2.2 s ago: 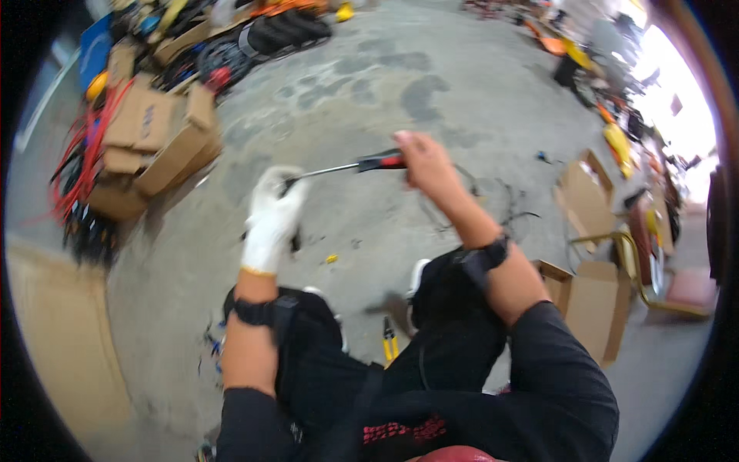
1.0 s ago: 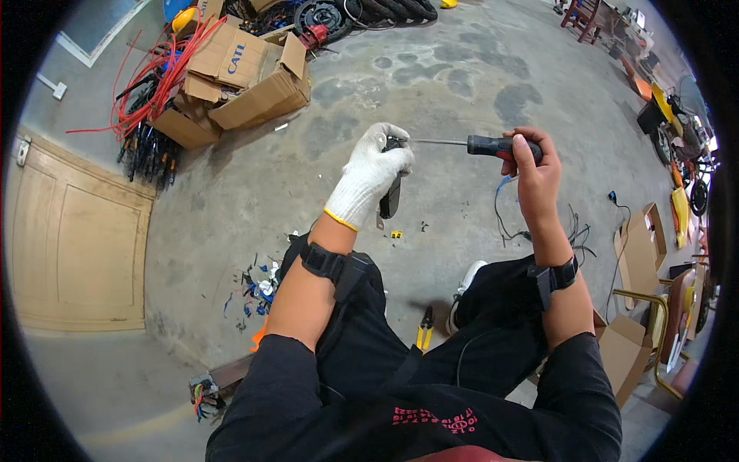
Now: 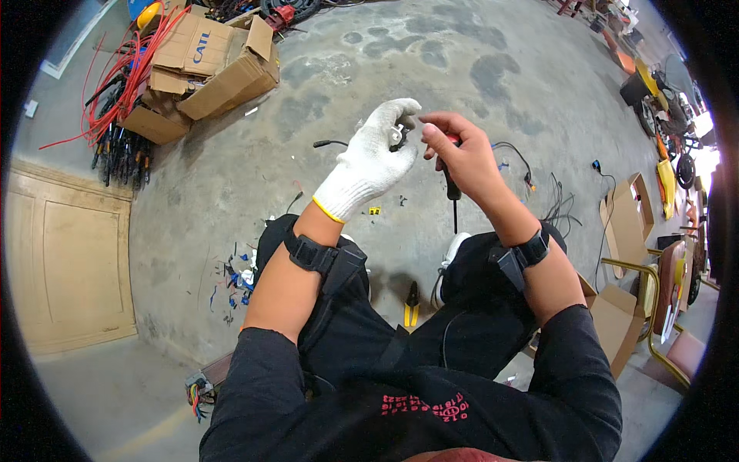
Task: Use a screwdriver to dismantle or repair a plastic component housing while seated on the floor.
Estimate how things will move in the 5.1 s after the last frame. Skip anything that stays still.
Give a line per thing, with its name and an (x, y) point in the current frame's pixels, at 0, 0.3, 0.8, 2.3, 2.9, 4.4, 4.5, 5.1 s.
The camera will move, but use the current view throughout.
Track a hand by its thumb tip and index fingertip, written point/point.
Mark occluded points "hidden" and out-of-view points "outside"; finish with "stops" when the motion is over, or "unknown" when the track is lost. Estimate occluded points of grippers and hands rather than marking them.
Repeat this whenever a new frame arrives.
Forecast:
red and black screwdriver: (454, 186) (447, 188) (456, 188) (445, 202) (444, 193) hidden hidden hidden
black plastic housing with metal bracket and cable: (397, 136) (410, 142) (423, 142) (413, 154) (409, 149) (412, 157) stops
left hand: (409, 146)/(413, 110) (413, 143)/(418, 107) (421, 146)/(428, 111) (411, 157)/(426, 121) (408, 151)/(424, 115) (410, 154)/(428, 121) (410, 155)/(429, 122) (410, 167)/(421, 134)
right hand: (424, 130)/(420, 122) (418, 137)/(415, 137) (427, 139)/(430, 136) (419, 147)/(418, 151) (418, 141)/(416, 146) (424, 151)/(424, 149) (424, 151)/(425, 149) (420, 161)/(423, 156)

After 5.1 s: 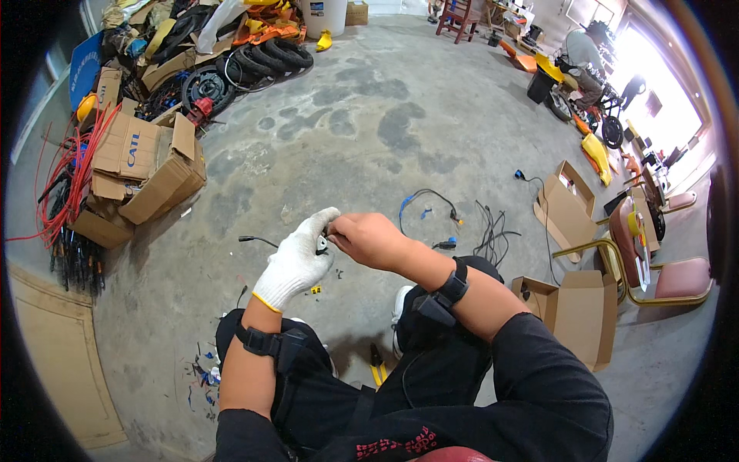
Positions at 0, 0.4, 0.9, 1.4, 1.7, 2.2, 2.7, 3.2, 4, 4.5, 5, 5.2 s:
red and black screwdriver: hidden (390, 273) (398, 252) (406, 232) (389, 267) (379, 267) (369, 267) (358, 267) (355, 263) (365, 268) (373, 271) hidden
left hand: (325, 249)/(329, 216) (317, 241)/(332, 203) (318, 247)/(336, 210) (320, 254)/(331, 216) (318, 240)/(335, 202) (320, 245)/(339, 205) (322, 244)/(334, 203) (324, 229)/(327, 185) (321, 233)/(324, 186) (328, 237)/(324, 187) (324, 240)/(319, 191) (314, 239)/(322, 190)
right hand: (332, 241)/(335, 235) (330, 237)/(330, 235) (335, 242)/(339, 238) (343, 242)/(343, 240) (337, 233)/(335, 231) (337, 234)/(341, 230) (336, 234)/(338, 230) (330, 221)/(330, 222) (325, 223)/(324, 222) (325, 223)/(328, 222) (324, 229)/(324, 227) (325, 231)/(324, 230)

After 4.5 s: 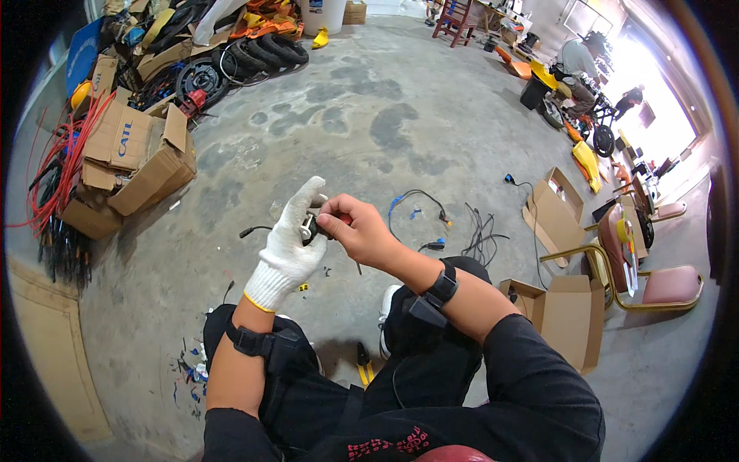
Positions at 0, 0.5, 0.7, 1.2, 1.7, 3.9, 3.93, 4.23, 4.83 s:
red and black screwdriver: (358, 266) (365, 268) hidden hidden hidden (374, 262) (374, 262) hidden hidden
black plastic housing with metal bracket and cable: (309, 229) (307, 230) (312, 234) (319, 241) (325, 239) (316, 243) stops
left hand: (321, 233)/(319, 182) (316, 236)/(315, 186) (307, 235)/(318, 185) (305, 244)/(331, 199) (308, 251)/(330, 205) (312, 244)/(327, 203) (311, 244)/(326, 203) (311, 246)/(325, 200) (313, 247)/(325, 210)
right hand: (319, 219)/(321, 218) (317, 225)/(318, 222) (318, 226)/(318, 226) (324, 237)/(329, 235) stops

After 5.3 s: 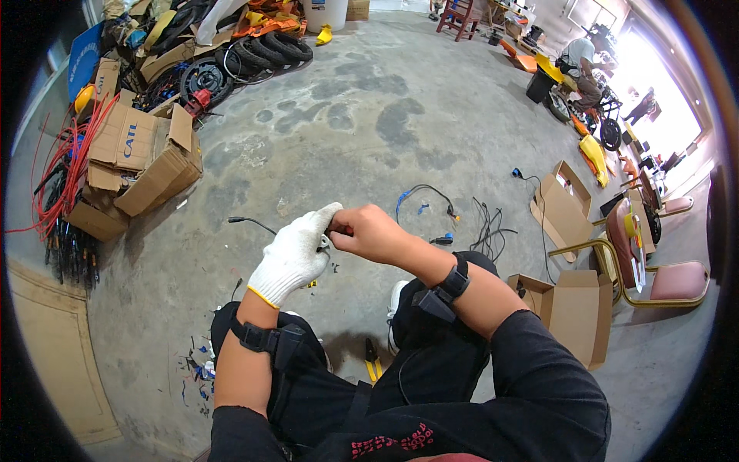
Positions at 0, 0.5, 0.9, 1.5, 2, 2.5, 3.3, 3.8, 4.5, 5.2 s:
red and black screwdriver: hidden hidden hidden hidden hidden (383, 262) (375, 253) (389, 261) (387, 257) (382, 294)
black plastic housing with metal bracket and cable: (323, 241) (323, 242) (325, 240) (322, 242) (323, 241) (317, 234) (318, 227) (321, 231) (325, 225) (263, 242)
left hand: (319, 244)/(333, 209) (319, 249)/(330, 218) (322, 247)/(328, 227) (319, 245)/(325, 227) (321, 246)/(327, 225) (316, 239)/(322, 217) (317, 233)/(322, 209) (321, 237)/(325, 214) (330, 228)/(331, 213) (275, 221)/(270, 210)
right hand: (334, 238)/(337, 231) (334, 237)/(336, 231) (337, 240)/(339, 233) (332, 238)/(335, 235) (334, 238)/(339, 235) (328, 233)/(331, 233) (327, 224)/(330, 223) (332, 230)/(335, 226) (345, 223)/(350, 228) (381, 264)/(380, 268)

